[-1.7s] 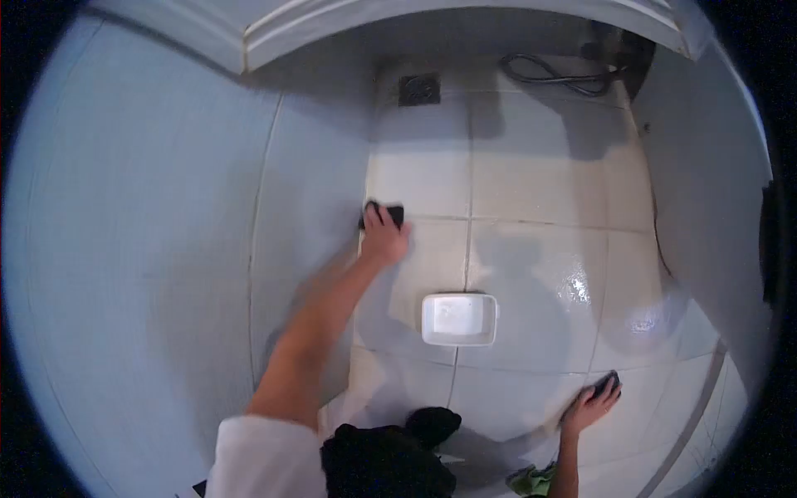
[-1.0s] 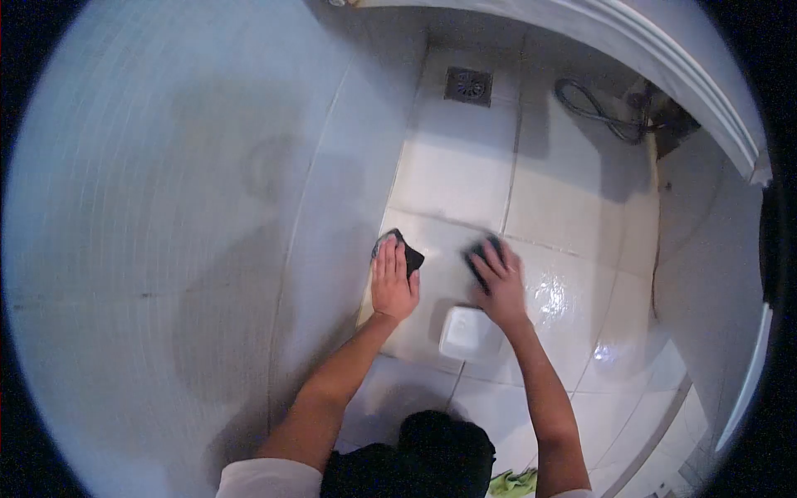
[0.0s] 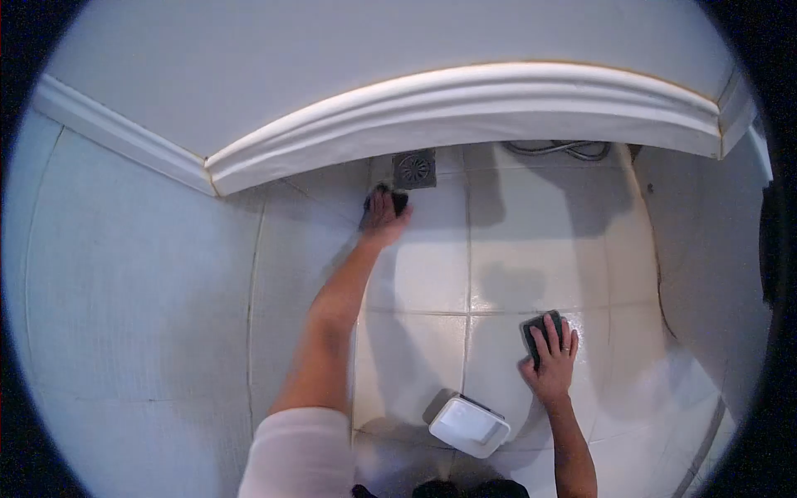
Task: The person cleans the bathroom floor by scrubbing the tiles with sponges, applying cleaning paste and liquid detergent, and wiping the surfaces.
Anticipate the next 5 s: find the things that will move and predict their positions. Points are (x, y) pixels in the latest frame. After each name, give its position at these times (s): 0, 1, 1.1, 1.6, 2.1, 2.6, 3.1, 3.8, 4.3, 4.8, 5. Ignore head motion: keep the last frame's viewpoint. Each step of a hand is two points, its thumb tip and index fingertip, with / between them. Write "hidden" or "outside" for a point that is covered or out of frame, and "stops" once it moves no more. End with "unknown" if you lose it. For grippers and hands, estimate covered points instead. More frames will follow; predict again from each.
black scouring pad: (386, 203) (457, 274) (455, 296) (475, 314) (443, 269) (463, 266) (565, 189) (617, 211) (605, 242) (537, 290) (585, 295)
dark green scrub sponge: (543, 337) (546, 336) (548, 336) (551, 326) (594, 369) stops
left hand: (413, 208)/(383, 192) (480, 301)/(460, 260) (473, 327)/(459, 283) (483, 344)/(479, 308) (465, 289)/(445, 257) (485, 289)/(462, 251) (589, 210)/(570, 186) (629, 238)/(620, 208) (603, 267)/(610, 244) (539, 317)/(547, 291) (587, 318)/(591, 290)
right hand: (534, 364)/(537, 333) (532, 360)/(537, 329) (532, 359)/(537, 328) (533, 346)/(541, 318) (595, 391)/(609, 371) stops

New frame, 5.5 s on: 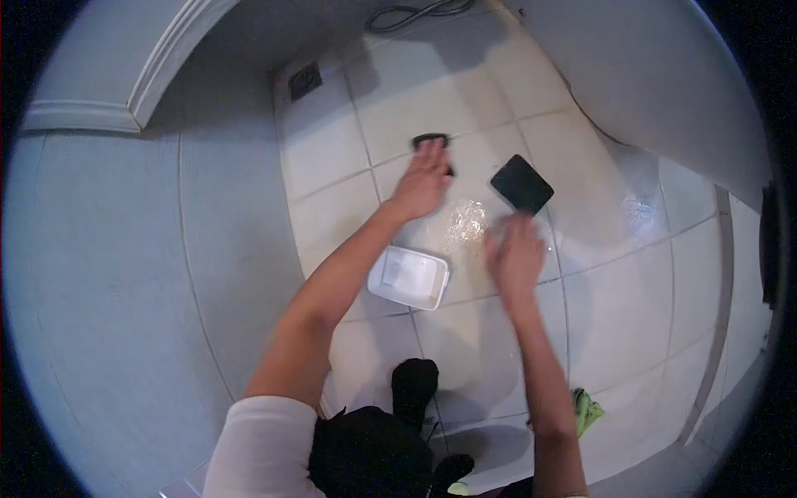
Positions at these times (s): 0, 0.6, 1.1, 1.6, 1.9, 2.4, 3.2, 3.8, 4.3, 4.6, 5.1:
black scouring pad: (433, 153) (412, 213) (387, 257) (367, 243) (339, 214) (381, 181) (346, 270) (332, 250) (547, 201) (472, 113) (526, 116)
dark green scrub sponge: (522, 186) (522, 186) (506, 238) (404, 214) (397, 248) (499, 221) (499, 222) (427, 239) (608, 246) (609, 247) (682, 329)
left hand: (446, 176)/(443, 147) (424, 238)/(422, 212) (415, 289)/(397, 252) (389, 271)/(373, 237) (358, 227)/(340, 203) (413, 206)/(389, 175) (384, 288)/(345, 260) (362, 256)/(328, 241) (565, 251)/(553, 195) (515, 142)/(483, 109) (551, 151)/(531, 110)
right hand: (487, 238)/(509, 214) (499, 267)/(509, 246) (499, 260)/(500, 235) (399, 232)/(390, 212) (404, 264)/(387, 254) (491, 242)/(491, 212) (491, 242)/(492, 212) (434, 262)/(422, 240) (590, 256)/(613, 236) (590, 257)/(612, 236) (666, 325)/(679, 316)

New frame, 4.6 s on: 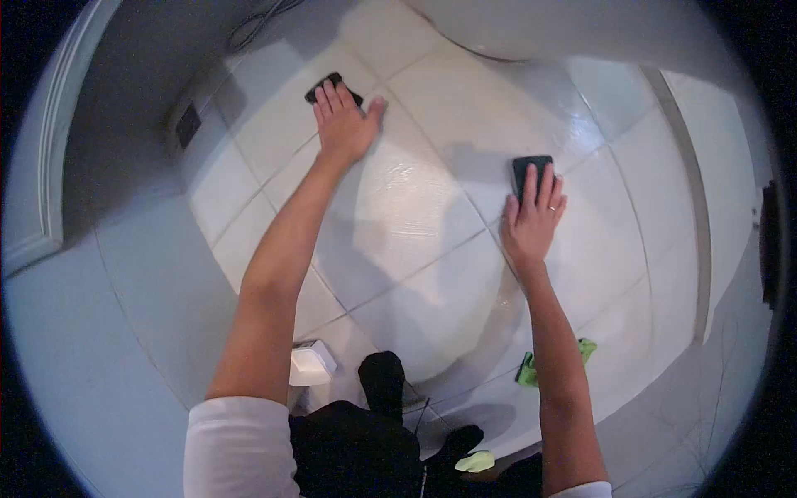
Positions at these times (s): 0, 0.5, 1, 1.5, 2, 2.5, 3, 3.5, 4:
black scouring pad: (334, 93) (391, 74) (420, 78) (584, 183) (617, 340) (579, 353) (589, 277) stops
dark green scrub sponge: (533, 179) (656, 240) (650, 261) (647, 336) (631, 370) (620, 348) (594, 353) (640, 316) (665, 307)
left hand: (389, 105)/(347, 85) (430, 99)/(398, 65) (453, 101)/(422, 68) (583, 223)/(591, 183) (598, 372)/(615, 345) (563, 388)/(581, 358) (590, 304)/(591, 269) (592, 305)/(599, 272) (591, 303)/(599, 272)
right hand: (514, 197)/(532, 166) (635, 239)/(647, 226) (638, 277)/(647, 259) (633, 342)/(643, 331) (615, 367)/(632, 365) (603, 352)/(617, 345) (578, 359)/(590, 350) (623, 323)/(635, 312) (656, 297)/(668, 290)

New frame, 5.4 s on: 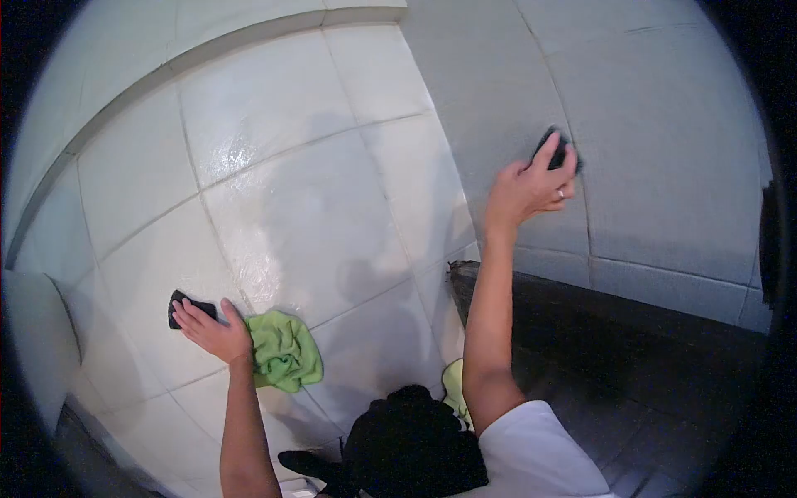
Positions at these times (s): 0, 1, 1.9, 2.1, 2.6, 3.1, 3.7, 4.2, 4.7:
dark green scrub sponge: (555, 152) (461, 161) (358, 59) (416, 113) (316, 38) (309, 11) (314, 36) (432, 261) (442, 306)
right hand: (531, 166)/(556, 140) (458, 177)/(479, 156) (351, 66)/(349, 58) (403, 129)/(408, 106) (309, 57)/(309, 35) (303, 28)/(298, 7) (308, 53)/(309, 33) (405, 267)/(436, 242) (407, 316)/(440, 295)

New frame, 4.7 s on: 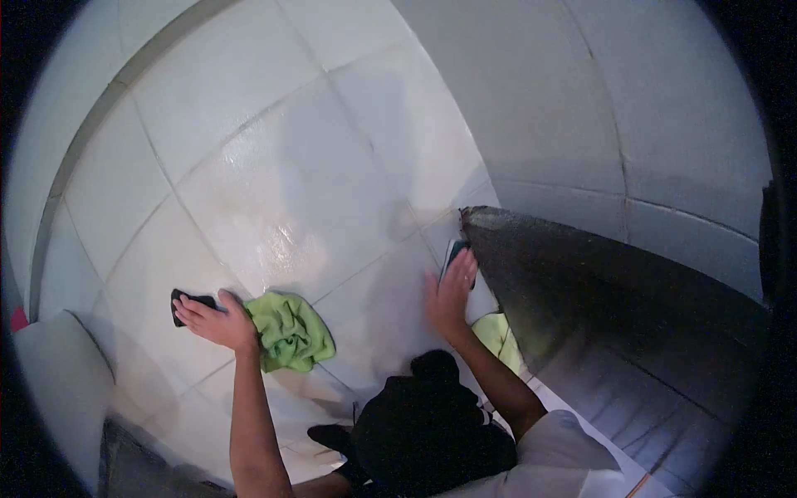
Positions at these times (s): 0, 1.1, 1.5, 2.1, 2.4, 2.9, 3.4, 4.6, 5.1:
black scouring pad: (193, 308) (205, 345) (264, 292) (174, 262) (265, 353) (331, 311) (192, 401) (188, 358) (187, 358)
dark green scrub sponge: (458, 264) (383, 244) (387, 233) (389, 232) (388, 231) (386, 230) (367, 159) (398, 224) (397, 231)
green cloth: (289, 331) (235, 375) (176, 402) stops
pale yellow-green cloth: (498, 341) (498, 341) (498, 341) (498, 341) (498, 341) (498, 341) (498, 341) (498, 341) (493, 357)
left hand: (217, 291)/(180, 295) (223, 345)/(201, 333) (294, 305)/(276, 284) (201, 267)/(182, 249) (292, 360)/(270, 346) (364, 325)/(339, 306) (199, 391)/(183, 391) (206, 339)/(179, 347) (205, 336)/(177, 345)
right hand: (419, 278)/(455, 251) (376, 284)/(375, 254) (388, 268)/(379, 242) (387, 274)/(382, 245) unknown

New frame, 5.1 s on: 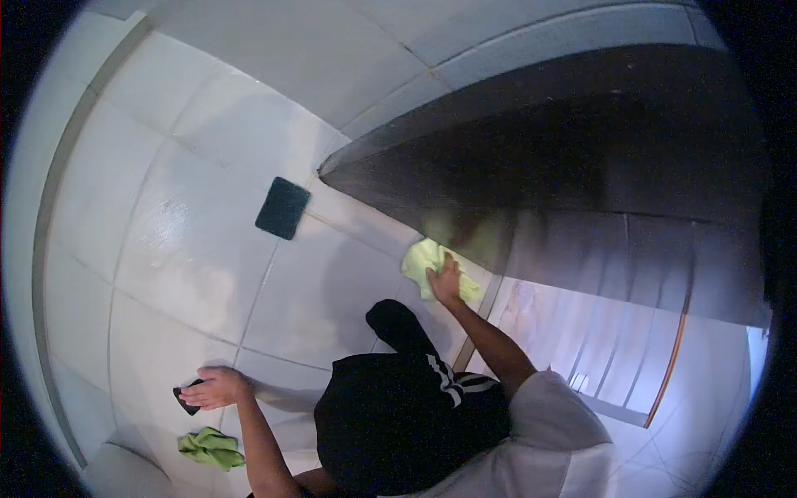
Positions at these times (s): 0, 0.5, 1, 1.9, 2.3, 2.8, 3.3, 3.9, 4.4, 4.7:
black scouring pad: (192, 396) (191, 396) (190, 396) (190, 396) (193, 397) (200, 391) (200, 391) (185, 344) stops
dark green scrub sponge: (283, 208) (283, 208) (283, 208) (283, 208) (283, 208) (386, 244) (334, 205) (271, 159) (315, 138) (277, 147)
pale yellow-green cloth: (435, 270) (421, 252) (455, 292) (490, 324) (446, 322) (444, 297) stops
left hand: (195, 370)/(180, 390) (194, 369)/(180, 388) (194, 372)/(180, 390) (193, 371)/(179, 390) (191, 376)/(177, 392) (208, 377)/(185, 382) (209, 371)/(187, 382) (200, 316)/(172, 338) stops
right hand: (430, 271)/(445, 256) (447, 260)/(442, 236) (488, 295)/(487, 280) (495, 306)/(505, 302) (423, 299)/(429, 287) (370, 272)/(376, 240) (331, 227)/(329, 197) (253, 181)/(257, 145) (286, 146)/(308, 123) (242, 180)/(260, 137)

